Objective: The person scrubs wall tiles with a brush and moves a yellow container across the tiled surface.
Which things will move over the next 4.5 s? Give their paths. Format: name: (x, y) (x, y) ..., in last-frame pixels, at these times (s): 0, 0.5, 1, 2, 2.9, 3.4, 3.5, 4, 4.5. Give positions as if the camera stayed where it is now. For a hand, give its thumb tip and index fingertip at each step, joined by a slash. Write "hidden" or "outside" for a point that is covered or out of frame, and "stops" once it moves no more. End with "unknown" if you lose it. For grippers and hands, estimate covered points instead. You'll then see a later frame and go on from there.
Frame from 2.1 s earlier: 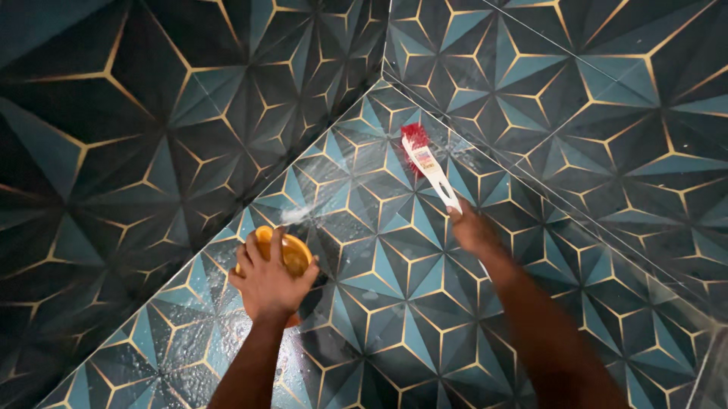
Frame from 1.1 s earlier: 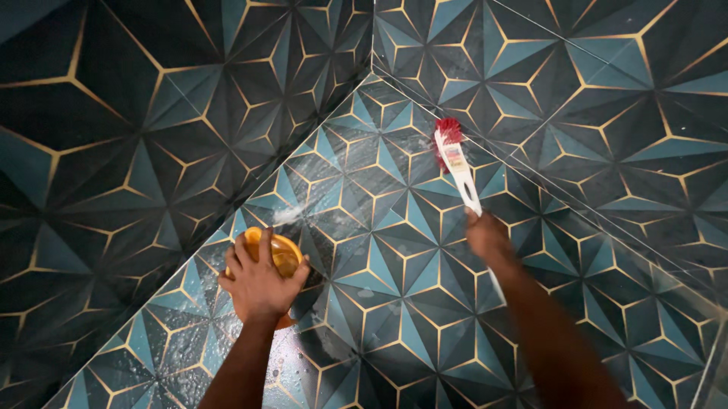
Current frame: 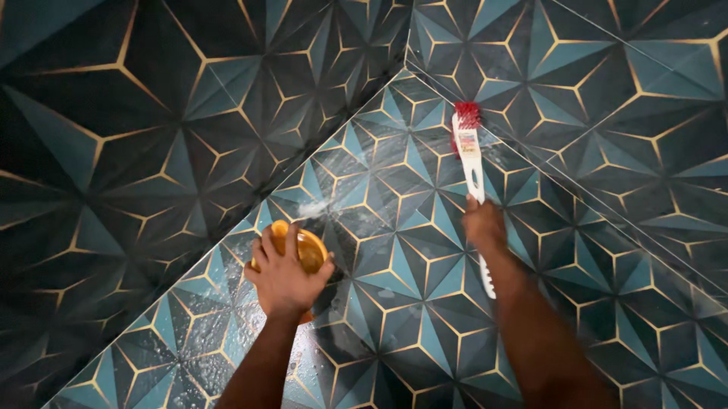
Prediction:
white scrub brush with red bristles: (474, 177) (339, 227) (422, 155) (318, 266) (348, 296) (406, 226) (372, 240) (454, 214) (430, 238)
yellow plastic mug: (298, 254) (298, 253) (298, 251) (234, 273) (231, 265) (226, 269) (236, 266) (294, 250) (298, 243)
left hand: (332, 258)/(293, 223) (331, 259)/(293, 222) (331, 258)/(292, 221) (270, 277)/(221, 244) (268, 265)/(218, 229) (265, 269)/(217, 234) (274, 268)/(229, 233) (327, 257)/(290, 217) (330, 250)/(295, 213)
right hand: (470, 194)/(475, 211) (356, 249)/(368, 251) (422, 178)/(434, 187) (340, 288)/(355, 284) (373, 323)/(390, 310) (415, 250)/(429, 254) (389, 267)/(405, 270) (465, 242)/(477, 252) (440, 264)/(453, 270)

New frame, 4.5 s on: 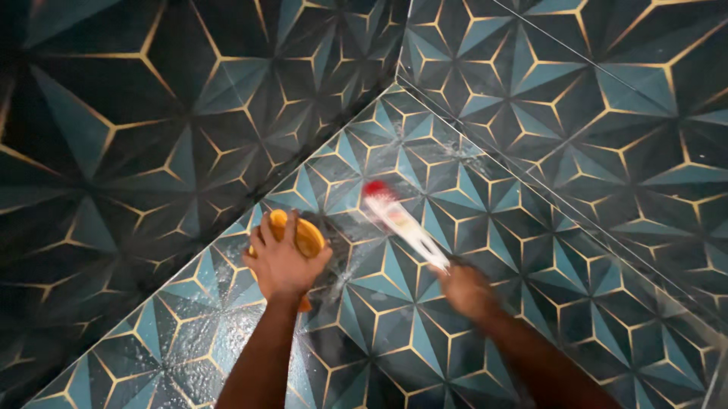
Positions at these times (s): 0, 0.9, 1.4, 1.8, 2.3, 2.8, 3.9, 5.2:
white scrub brush with red bristles: (422, 242) (435, 229) (417, 182) (457, 197) (419, 204) (470, 171) (342, 219) (449, 187)
right hand: (432, 266)/(444, 273) (441, 256)/(456, 263) (414, 205)/(423, 213) (454, 222)/(465, 232) (428, 232)/(439, 242) (470, 190)/(484, 200) (358, 244)/(369, 242) (454, 211)/(469, 212)

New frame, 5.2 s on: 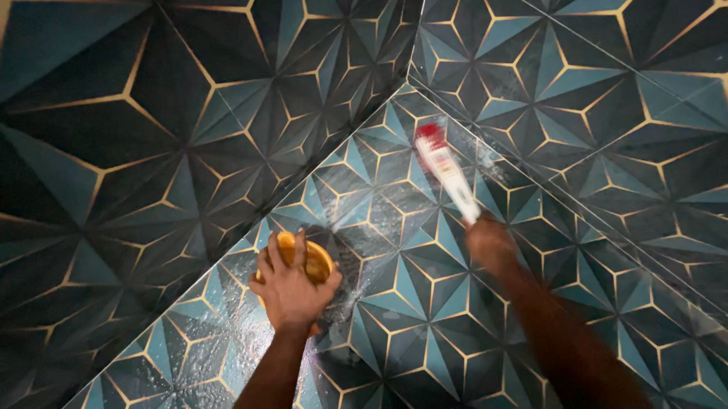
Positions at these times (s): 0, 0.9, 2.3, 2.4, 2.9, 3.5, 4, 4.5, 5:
white scrub brush with red bristles: (462, 197) (368, 215) (400, 261) (404, 267) (434, 230) (500, 268) (535, 274) hidden outside
yellow plastic mug: (304, 265) (304, 265) (305, 270) (306, 272) (293, 286) (305, 368) outside outside outside
left hand: (336, 271)/(299, 233) (336, 268)/(299, 231) (340, 269)/(297, 231) (343, 273)/(298, 235) (337, 299)/(283, 242) (360, 389)/(293, 312) outside/(251, 401) outside outside
right hand: (467, 223)/(483, 223) (387, 242)/(400, 238) (410, 293)/(422, 292) (411, 297)/(423, 295) (436, 269)/(448, 269) (499, 311)/(503, 310) (526, 325)/(552, 296) unknown

